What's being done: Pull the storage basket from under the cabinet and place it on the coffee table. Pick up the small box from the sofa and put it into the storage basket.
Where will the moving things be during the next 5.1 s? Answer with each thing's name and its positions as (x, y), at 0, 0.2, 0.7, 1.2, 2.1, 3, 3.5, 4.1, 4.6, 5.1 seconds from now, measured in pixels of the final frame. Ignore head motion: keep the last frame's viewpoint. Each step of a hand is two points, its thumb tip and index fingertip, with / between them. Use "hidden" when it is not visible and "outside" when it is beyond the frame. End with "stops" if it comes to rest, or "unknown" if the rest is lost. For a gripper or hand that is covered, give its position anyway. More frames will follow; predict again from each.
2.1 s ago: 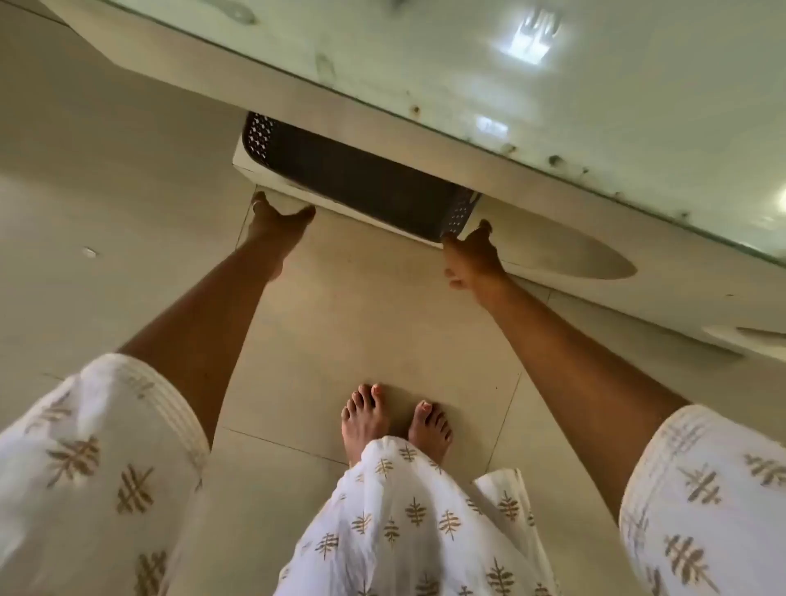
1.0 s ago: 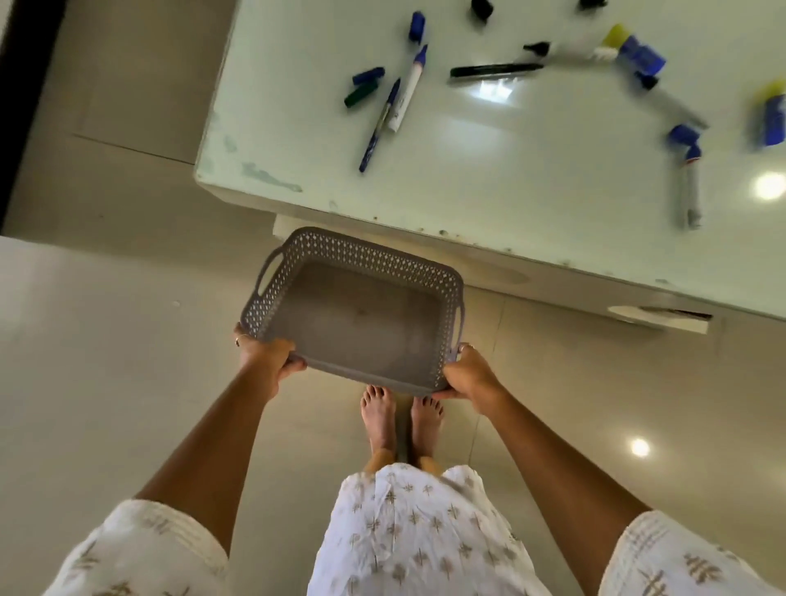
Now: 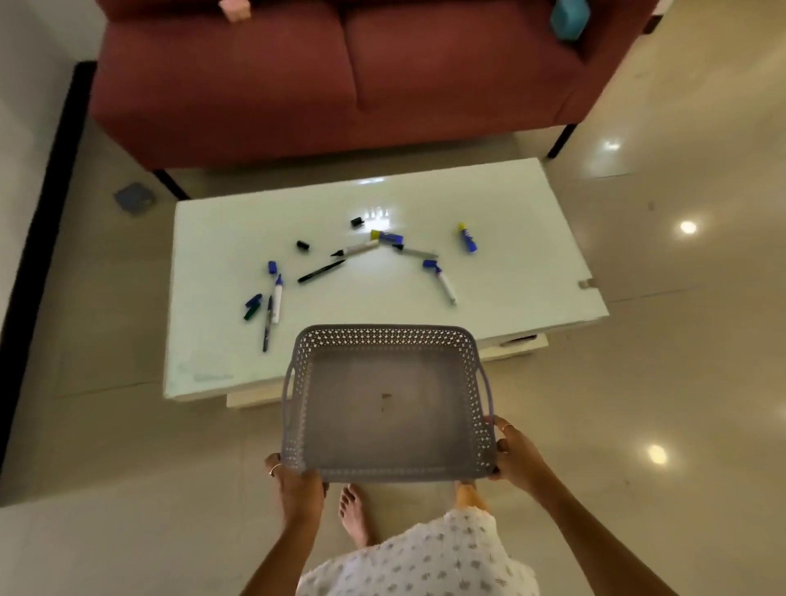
gray perforated storage basket: (387, 402) (456, 370) (548, 315) (529, 306) (520, 299) (520, 287) stops
left hand: (312, 474)/(294, 456) (373, 418)/(368, 405) (497, 344)/(486, 339) (494, 338)/(483, 335) (493, 327)/(484, 325) (477, 305)/(457, 292) (492, 253)/(473, 228) (722, 149)/(699, 100) (734, 27)/outside outside
right hand: (488, 452)/(482, 423) (558, 428)/(552, 400) (658, 342)/(646, 322) (626, 315)/(618, 298) (623, 302)/(618, 286) (599, 280)/(601, 256) (620, 248)/(608, 228) outside outside/(783, 21) outside

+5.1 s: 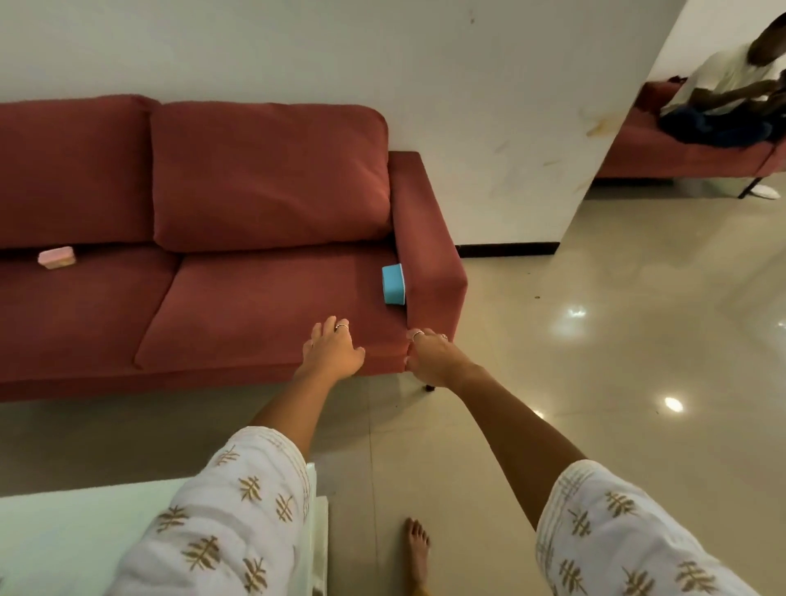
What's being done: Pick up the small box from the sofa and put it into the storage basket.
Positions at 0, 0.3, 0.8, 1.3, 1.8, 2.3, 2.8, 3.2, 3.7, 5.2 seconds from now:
blue box with white lid: (393, 284) (393, 284) (393, 284) (393, 284) (392, 283) (377, 287) (351, 294) (263, 358) outside outside
left hand: (361, 346)/(343, 317) (364, 302)/(348, 286) (341, 267)/(330, 259) (340, 260)/(330, 250) (333, 270)/(321, 266) (327, 279)/(315, 278) (292, 319)/(276, 324) (238, 413)/(214, 426) outside outside
right hand: (409, 358)/(410, 334) (405, 301)/(410, 288) (377, 267)/(384, 269) (380, 263)/(393, 268) (376, 274)/(401, 270) (369, 287)/(381, 270) (345, 298)/(345, 273) (269, 364)/(245, 334) outside outside

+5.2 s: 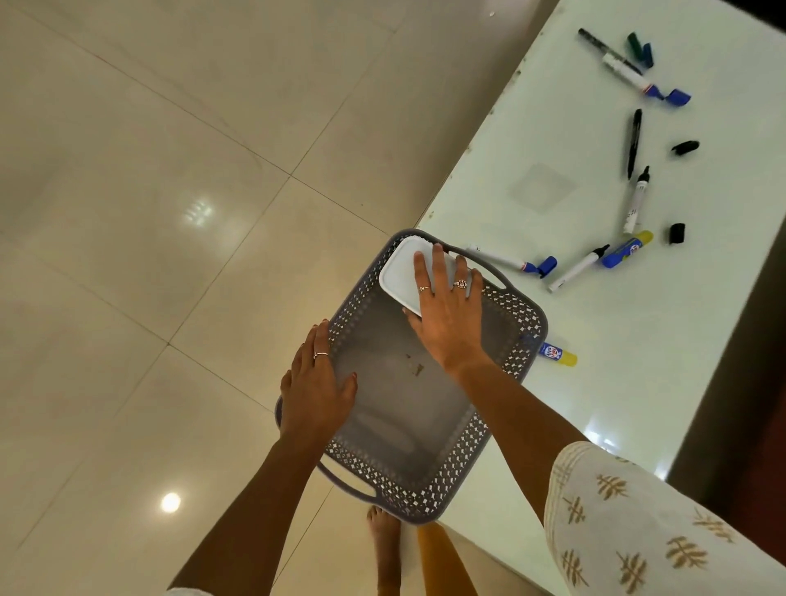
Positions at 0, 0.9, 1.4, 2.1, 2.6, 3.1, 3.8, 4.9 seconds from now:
left hand: (358, 369)/(322, 320) (422, 392)/(392, 297) (722, 567)/(700, 448) outside outside outside outside outside
right hand: (411, 316)/(425, 256) (516, 361)/(566, 304) outside outside outside outside outside outside

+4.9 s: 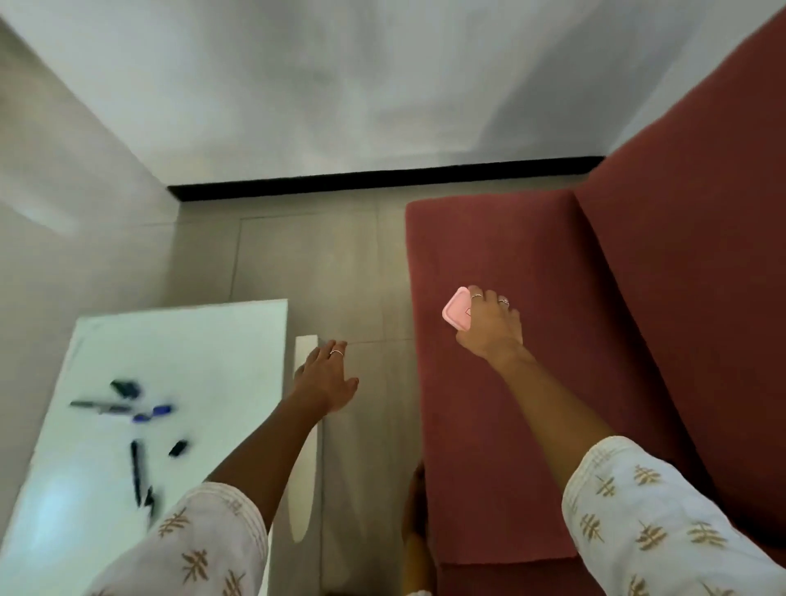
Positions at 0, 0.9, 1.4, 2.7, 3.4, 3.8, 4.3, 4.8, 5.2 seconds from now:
small pink box: (465, 311) outside outside outside outside stops
left hand: (357, 376)/(340, 337) outside outside outside outside (89, 539)/(89, 506) (258, 278)/(242, 253) (317, 159)/(308, 132) (342, 125)/(338, 108)
right hand: (463, 337)/(475, 290) outside outside outside outside (160, 469)/(197, 419) (317, 254)/(343, 238) (364, 154)/(386, 168) (392, 123)/(405, 135)

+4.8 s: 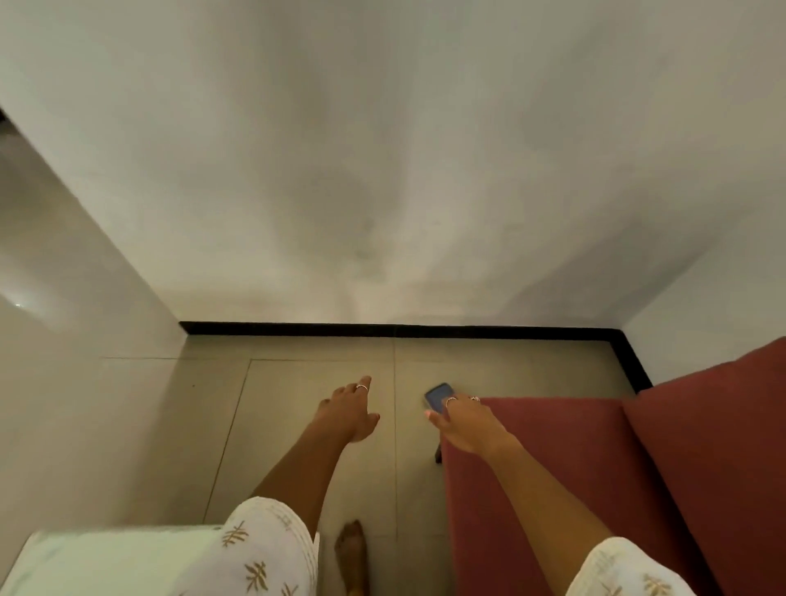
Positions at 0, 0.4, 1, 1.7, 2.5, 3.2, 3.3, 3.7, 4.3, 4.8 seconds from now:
square container with gray-blue lid: (441, 398) (441, 398) (441, 398) (433, 400) (387, 330) (242, 390) (219, 434) outside outside hidden
left hand: (377, 413)/(366, 372) (395, 344)/(388, 320) (405, 366)/(400, 354) (386, 394)/(379, 390) (341, 342)/(329, 331) (180, 495)/(136, 502) (144, 585)/outside outside unknown
right hand: (430, 411)/(448, 417) (447, 347)/(457, 353) (446, 376)/(449, 381) (447, 399)/(450, 403) (399, 322)/(399, 319) (258, 369)/(248, 361) (237, 409)/(226, 399) outside outside unknown

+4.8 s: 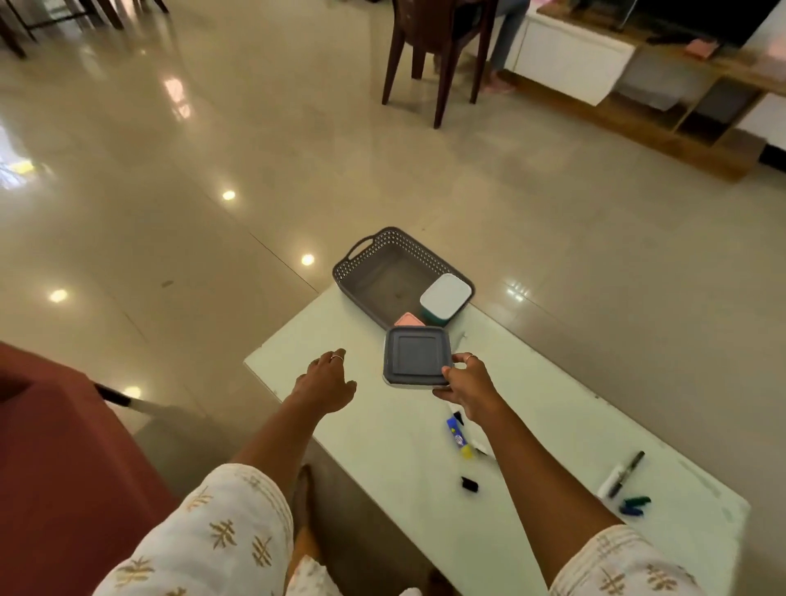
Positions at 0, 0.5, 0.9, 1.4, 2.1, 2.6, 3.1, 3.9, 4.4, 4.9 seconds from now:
square container with gray-blue lid: (418, 356) (372, 293) (382, 289) (383, 296) (389, 300) stops
left hand: (352, 380)/(339, 346) (298, 295)/(297, 274) (305, 296)/(306, 278) (300, 305)/(298, 293) (295, 254)/(302, 232) (222, 199)/(240, 181) (243, 161)/(263, 146) (390, 81)/(412, 78) (480, 112)/(500, 118) (552, 172)/(569, 187)
right hand: (443, 371)/(448, 359) (377, 312)/(384, 310) (385, 304)/(393, 305) (388, 316)/(397, 315) (363, 278)/(357, 277) (296, 233)/(292, 234) (314, 207)/(308, 204) (412, 135)/(409, 129) (460, 169)/(460, 163) (478, 215)/(480, 208)

